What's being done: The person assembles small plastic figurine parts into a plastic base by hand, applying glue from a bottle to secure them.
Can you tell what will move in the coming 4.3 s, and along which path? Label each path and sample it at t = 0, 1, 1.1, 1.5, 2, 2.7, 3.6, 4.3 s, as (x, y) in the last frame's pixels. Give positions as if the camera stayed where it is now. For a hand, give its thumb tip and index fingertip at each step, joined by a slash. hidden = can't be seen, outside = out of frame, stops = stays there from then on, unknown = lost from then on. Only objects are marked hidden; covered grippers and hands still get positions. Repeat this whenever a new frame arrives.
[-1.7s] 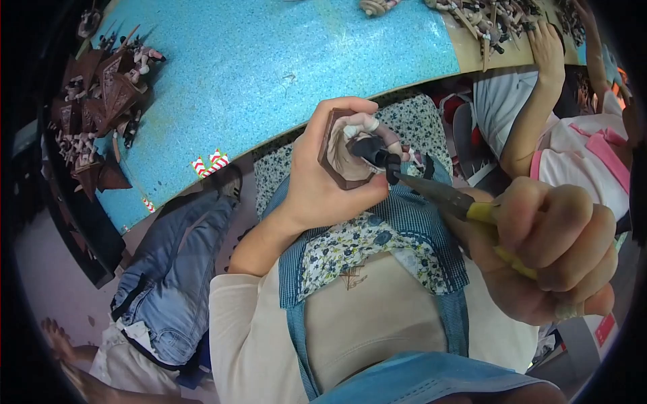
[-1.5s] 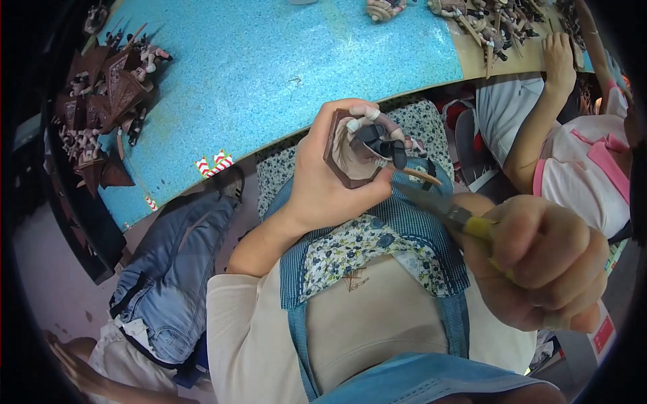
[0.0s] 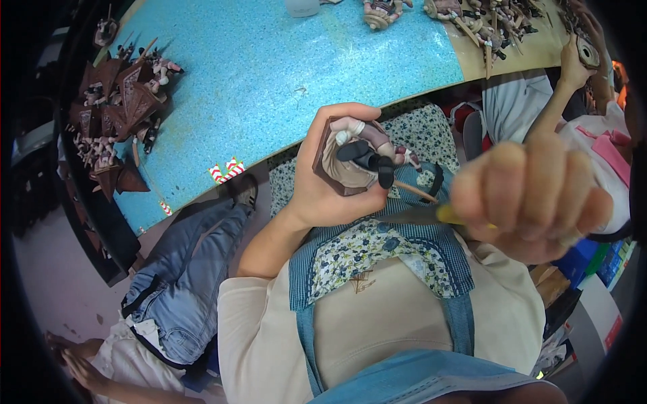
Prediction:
figurine assembled on brown base: (358, 156) (370, 156) (367, 154) (359, 164) (365, 156) (355, 145) (354, 135) (377, 152)
yellow-handled pliers: (443, 214) (437, 146) (433, 144) (438, 142) (443, 138) (406, 136) (486, 171) (517, 182)
left hand: (384, 184)/(371, 112) (388, 200)/(380, 115) (387, 198)/(377, 113) (351, 222)/(389, 134) (386, 211)/(375, 123) (384, 170)/(339, 106) (397, 168)/(354, 99) (407, 191)/(387, 119)
right hand: (609, 201)/(553, 234) (381, 172)/(386, 149) (378, 172)/(384, 145) (415, 167)/(356, 109) (382, 162)/(370, 90) (356, 166)/(363, 78) (580, 260)/(556, 216) (482, 214)/(489, 151)

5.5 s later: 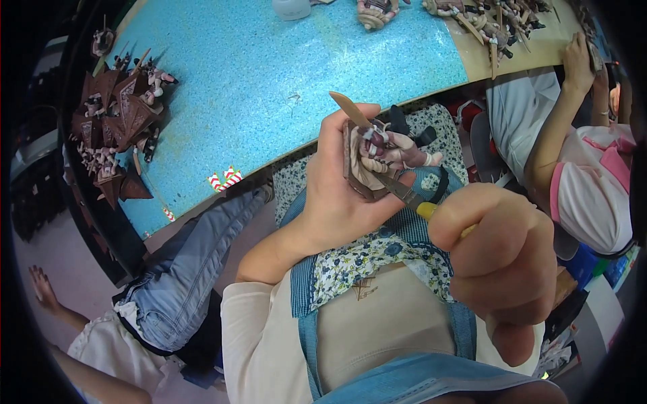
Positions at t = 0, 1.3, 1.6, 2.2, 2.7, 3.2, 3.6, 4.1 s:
figurine assembled on brown base: (376, 154) (383, 156) (386, 166) (371, 148) (333, 168) (234, 137) (136, 105) (136, 105)
yellow-handled pliers: (423, 207) (431, 211) (430, 215) (441, 183) (452, 146) (464, 167) (498, 115) hidden
left hand: (410, 183)/(380, 114) (420, 207)/(394, 112) (413, 210)/(402, 122) (404, 194)/(383, 116) (310, 246)/(384, 155) (256, 196)/(198, 117) (205, 86)/(130, 79) (280, 97)/(239, 75)
right hand: (515, 361)/(479, 303) (515, 353)/(482, 302) (521, 359)/(484, 301) (389, 162)/(387, 89) (452, 214)/(358, 102) (477, 130)/(456, 85) (529, 74)/(518, 34) unknown

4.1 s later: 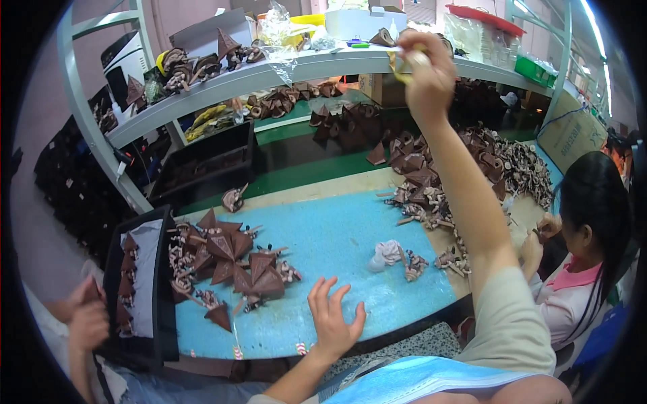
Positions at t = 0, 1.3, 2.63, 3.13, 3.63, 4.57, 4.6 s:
translucent glue bottle: (377, 263) (377, 263) (428, 267) (428, 275) (425, 270) stops
brown faceted cone base: hidden hidden hidden (330, 111) (338, 262) hidden hidden
heap of brown cone bases: (346, 123) (346, 123) (346, 123) (346, 123) (355, 146) (368, 182) (364, 179)
left hand: (359, 306)/(347, 288) (349, 296)/(342, 281) (366, 133)/(352, 129) (338, 121)/(328, 119) (331, 116)/(327, 119) (380, 117)/(374, 116) (382, 117)/(378, 116)
right hand: (411, 54)/(401, 45) (399, 266)/(402, 244) (418, 284)/(423, 271) (425, 296)/(433, 276) (456, 233)/(438, 233) (378, 142)/(390, 127) (377, 141)/(388, 127)

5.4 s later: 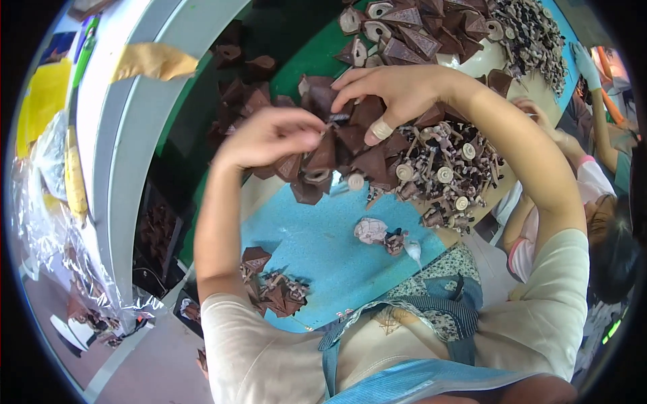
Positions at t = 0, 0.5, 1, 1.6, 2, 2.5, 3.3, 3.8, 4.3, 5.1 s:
translucent glue bottle: (412, 249) (412, 249) (412, 249) (412, 249) (412, 249) (412, 249) (412, 249) (407, 243) (428, 247) (404, 314)
brown faceted cone base: hidden hidden hidden hidden hidden hidden (334, 197) (320, 203) (357, 263) (388, 281)
heap of brown cone bases: (318, 141) (330, 128) (343, 113) (312, 137) (301, 128) (297, 143) (309, 173) (304, 211) (304, 211) hidden
left hand: (313, 128)/(315, 117) outside (367, 30)/(370, 28) (260, 25)/(244, 21) (299, 58)/(290, 56) (235, 88)/(219, 86) (300, 153)/(285, 133) (334, 205)/(319, 197) (373, 273)/(361, 270) (402, 305)/(381, 279)
right hand: (375, 137)/(339, 107) (350, 12)/outside (413, 56)/(397, 42) (436, 57)/(415, 49) (419, 139)/(402, 129) (454, 224)/(447, 223) (436, 259)/(424, 240) (406, 240)/(409, 232) (424, 247)/(421, 233) (410, 311)/(412, 301)

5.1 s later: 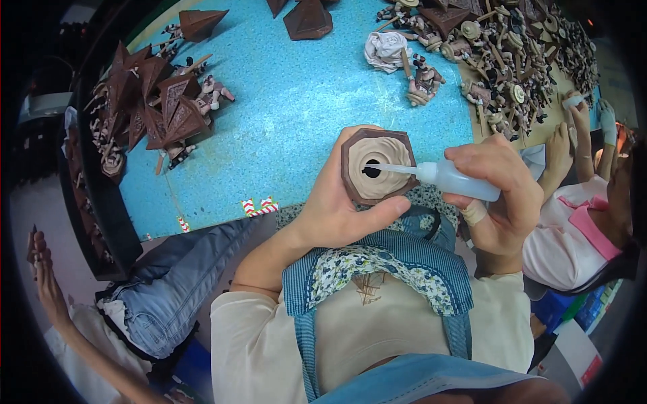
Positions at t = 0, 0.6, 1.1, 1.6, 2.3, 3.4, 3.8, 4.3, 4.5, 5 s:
translucent glue bottle: (455, 179) (458, 186) (456, 186) (423, 102) (342, 68) stops
small figurine with sword: (423, 83) (423, 83) (423, 83) (423, 83) (426, 80) (434, 175) (426, 197) (447, 209) (446, 181) (435, 146)
brown faceted cone base: (378, 167) (380, 169) (382, 171) (344, 163) (331, 151) (393, 159) (405, 163) (415, 176) (408, 164) (402, 160)
right hand: (441, 207)/(465, 165) (456, 202)/(462, 171) (451, 205)/(463, 173) (414, 118)/(421, 87) (425, 85)/(431, 56) (432, 172)/(437, 150) (413, 215)/(418, 184) (425, 222)/(432, 197) (431, 194)/(433, 158) (443, 166)/(459, 93)

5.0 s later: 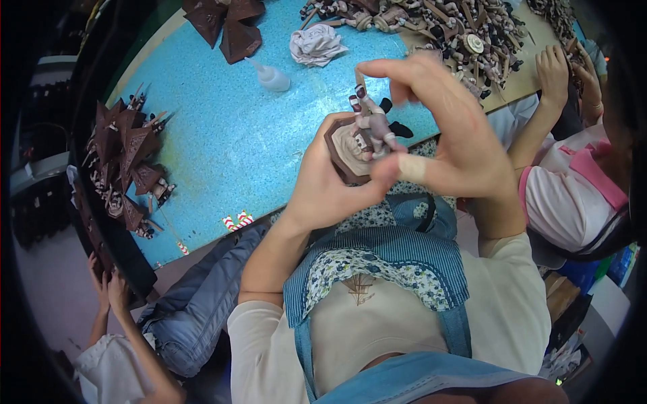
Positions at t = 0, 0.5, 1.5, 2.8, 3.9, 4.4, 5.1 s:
translucent glue bottle: (272, 78) (272, 78) (272, 78) (389, 83) (355, 155) (313, 63) (233, 43)
small figurine with sword: (376, 126) (391, 159) (373, 161) (145, 132) stops
brown faceted cone base: (353, 149) (374, 172) (358, 171) (140, 160) stops
brown faceted cone base: hidden hidden hidden (265, 112) (325, 161) (292, 158) (218, 135)
left hand: (394, 179)/(373, 121) (396, 187)/(375, 126) (386, 202)/(373, 135) (270, 110)/(232, 88) (370, 202)/(329, 125) (329, 187)/(286, 134) (259, 138)/(186, 118)
right hand: (386, 145)/(372, 63) (386, 160)/(370, 133) (371, 162)/(323, 121) (388, 95)/(381, 68) (399, 175)/(385, 137) (331, 85)/(328, 40) (340, 6)/outside

